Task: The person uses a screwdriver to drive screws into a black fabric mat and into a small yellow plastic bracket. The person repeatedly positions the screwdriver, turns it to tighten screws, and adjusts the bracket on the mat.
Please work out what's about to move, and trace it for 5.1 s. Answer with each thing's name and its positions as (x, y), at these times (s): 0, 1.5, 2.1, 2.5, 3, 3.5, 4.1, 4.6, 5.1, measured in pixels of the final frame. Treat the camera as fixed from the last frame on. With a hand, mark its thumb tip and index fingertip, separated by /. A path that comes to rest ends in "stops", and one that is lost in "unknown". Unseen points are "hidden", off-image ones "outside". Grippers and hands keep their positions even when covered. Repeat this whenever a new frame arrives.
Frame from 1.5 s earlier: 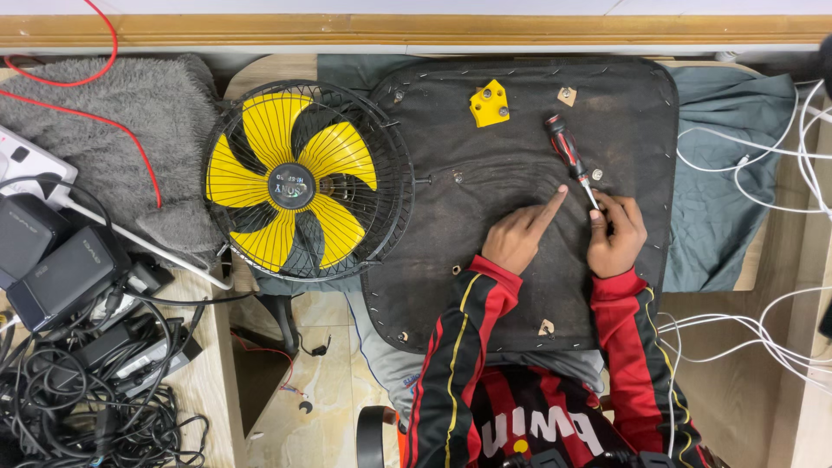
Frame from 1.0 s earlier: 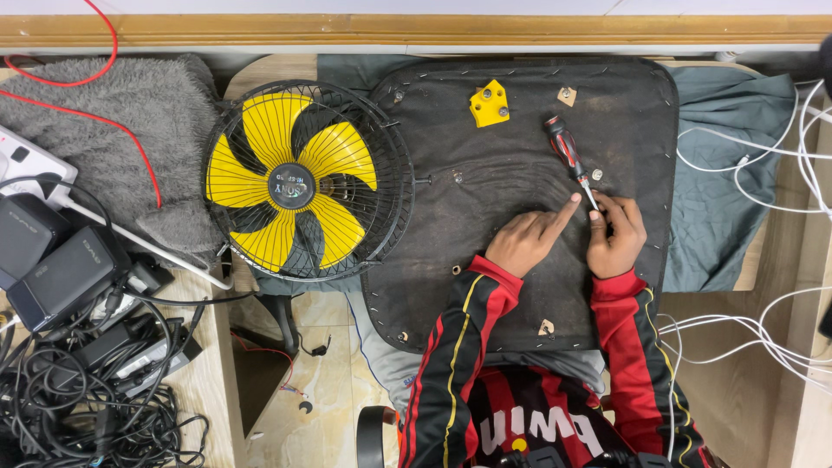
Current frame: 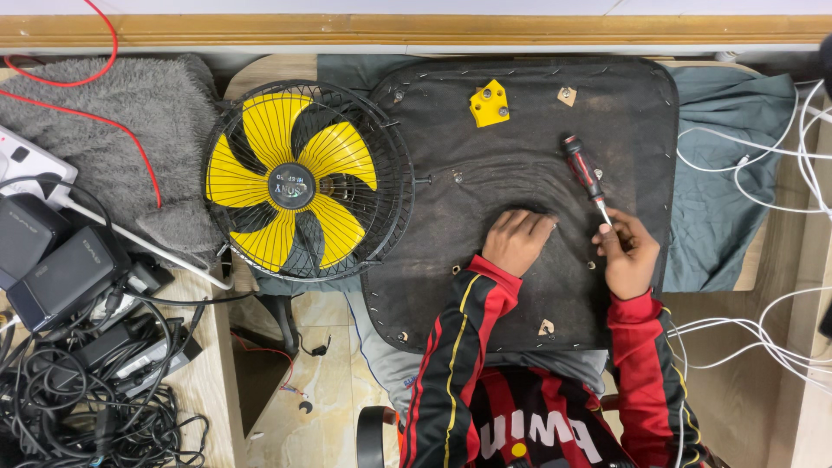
red and black screwdriver: (589, 181) (586, 219) (588, 231) (582, 242) (603, 236) (612, 237) (600, 238) (667, 223) (595, 204)
left hand: (549, 226)/(551, 218) (547, 223)/(536, 177) (546, 227)/(540, 179) (545, 222)/(543, 178) (548, 222)/(544, 179) (549, 223)/(546, 180) (548, 224)/(545, 181) (554, 224)/(553, 211) (543, 248)/(540, 240)
right hand: (604, 223)/(605, 207) (605, 231)/(617, 241) (602, 235)/(617, 246) (598, 231)/(615, 248) (616, 228)/(631, 249) (618, 228)/(633, 248) (624, 236)/(636, 255) (628, 226)/(598, 235) (577, 219)/(572, 229)

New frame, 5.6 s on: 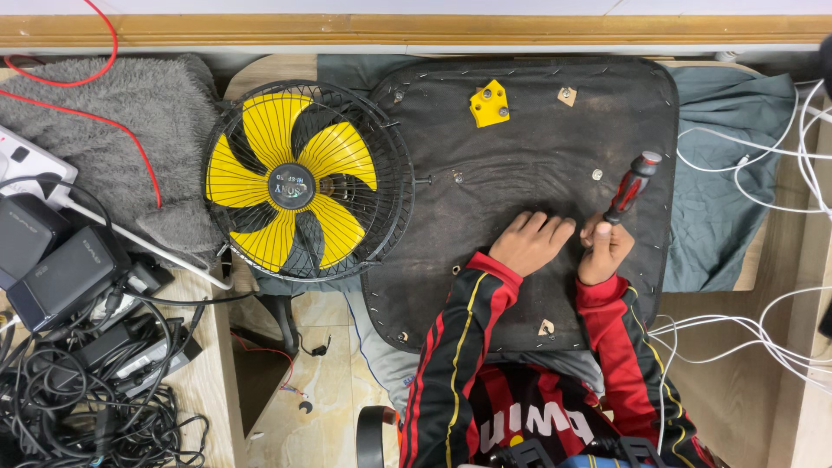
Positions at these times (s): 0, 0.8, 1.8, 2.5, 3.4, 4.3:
red and black screwdriver: (621, 203) (623, 221) (592, 226) (611, 222) (582, 248) (594, 205)
left hand: (560, 230)/(564, 222) (545, 221)/(548, 204) (544, 224)/(545, 216) stops
right hand: (607, 224)/(587, 233) (581, 216)/(576, 213) (554, 217)/(561, 219) (555, 219)/(564, 214) (543, 228)/(558, 216) (557, 216)/(560, 212)

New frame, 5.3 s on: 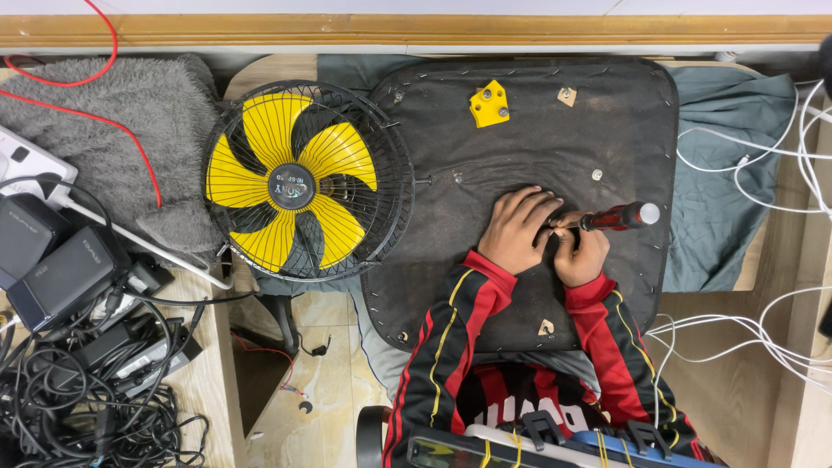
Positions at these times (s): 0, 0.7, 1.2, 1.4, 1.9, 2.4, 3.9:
red and black screwdriver: (599, 221) (637, 236) (657, 225) (652, 210) (603, 183) (620, 228) (609, 219)
left hand: (547, 230)/(557, 200) (549, 218)/(554, 181) (548, 223)/(538, 170) (546, 217)/(535, 174) (544, 221)/(540, 168) (545, 218)/(539, 168) (525, 229)/(521, 178)
right hand: (563, 224)/(562, 221) (579, 214)/(585, 214) (589, 214)/(598, 214) (585, 203)/(589, 201) (563, 190)/(557, 187) (577, 221)/(572, 221) (556, 216)/(552, 217)

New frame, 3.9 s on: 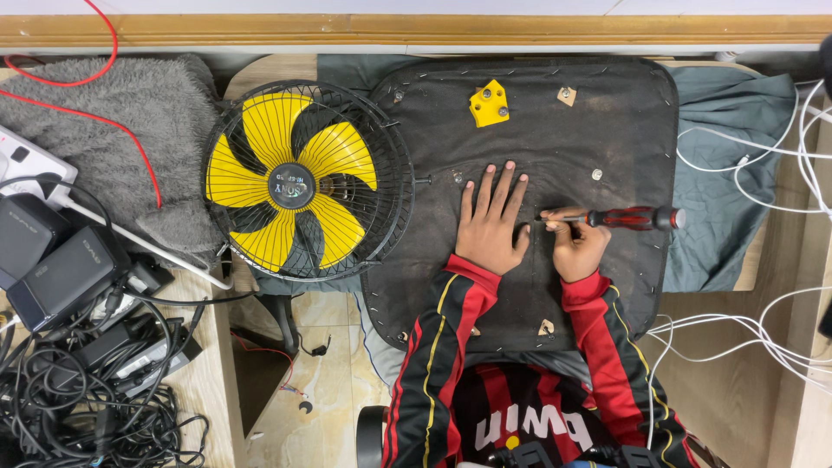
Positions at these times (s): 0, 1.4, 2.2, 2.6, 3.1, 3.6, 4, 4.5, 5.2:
red and black screwdriver: (608, 218) (600, 230) (589, 256) (631, 214) (633, 209) (630, 203) (629, 207) (639, 214) (613, 225)
left hand: (525, 228)/(521, 177) (528, 229)/(537, 199) (537, 232)/(534, 184) (538, 232)/(535, 193) (544, 253)/(552, 218) (537, 236)/(544, 218) (527, 231)/(547, 210) (524, 239)/(525, 208) (533, 241)/(546, 217)
right hand: (556, 216)/(552, 216) (549, 226)/(548, 226) (544, 255)/(545, 256) (577, 216)/(576, 215) (571, 214)/(576, 212) (567, 211)/(574, 209) (566, 215)/(571, 213) (574, 215)/(580, 213) (558, 220)/(567, 216)

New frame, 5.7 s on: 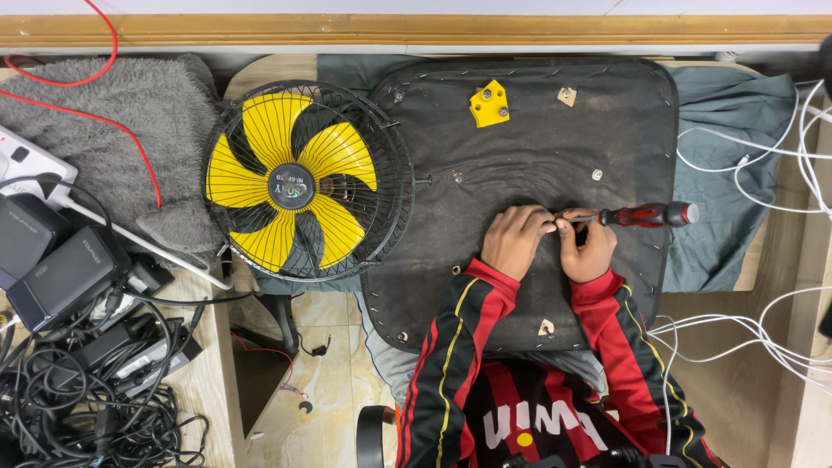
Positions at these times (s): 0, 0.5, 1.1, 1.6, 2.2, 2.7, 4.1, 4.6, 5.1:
red and black screwdriver: (620, 217) (623, 223) (630, 221) (631, 217) (628, 218) (627, 218) (614, 240) (598, 238) (599, 232)
left hand: (554, 226)/(548, 218) (558, 227)/(552, 221) (560, 228)/(550, 223) (559, 227)/(553, 221) (550, 229)/(563, 207) (551, 231)/(561, 208) (549, 223)/(533, 179) stops
right hand: (561, 218)/(567, 217) (565, 220)/(571, 218) (568, 219)/(573, 219) (569, 218)/(574, 215) (568, 219)/(573, 217) (567, 219)/(572, 217) (628, 232)/(632, 257) (614, 240)/(626, 251) (619, 237)/(630, 251)

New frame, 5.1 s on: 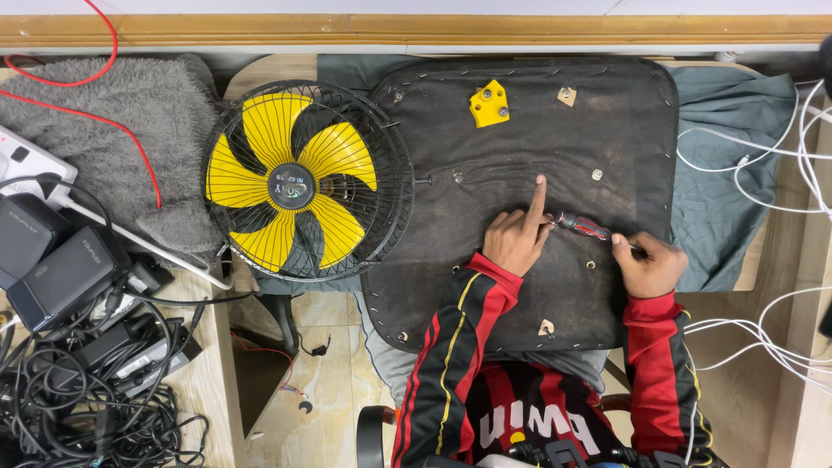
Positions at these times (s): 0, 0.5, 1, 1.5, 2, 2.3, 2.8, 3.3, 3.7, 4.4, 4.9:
red and black screwdriver: (599, 233) (612, 238) (615, 238) (632, 242) (603, 234) (600, 241) (651, 218) (632, 214) (613, 230) (600, 215) (520, 164)
small metal nut: (551, 221) (553, 221) (553, 221) (553, 221) (553, 222) (550, 221) (550, 223) (533, 210) (534, 212) (525, 201) hidden
left hand: (549, 223)/(537, 179) (550, 223)/(539, 180) (549, 223)/(540, 180) (550, 222)/(538, 181) (550, 224)/(541, 182) (551, 223)/(542, 181) (550, 223)/(550, 197) (531, 208)/(535, 197) (531, 211)/(538, 197) (527, 205)/(524, 180) (533, 209)/(531, 190)
right hand: (619, 238)/(631, 251) (623, 236)/(635, 251) (626, 236)/(635, 250) (646, 239)/(641, 256) (611, 248)/(636, 250) (606, 252)/(630, 253) (630, 231)/(620, 244) (589, 215)/(584, 215) (571, 220)/(570, 223) (563, 221)/(558, 208) (547, 214)/(562, 196)

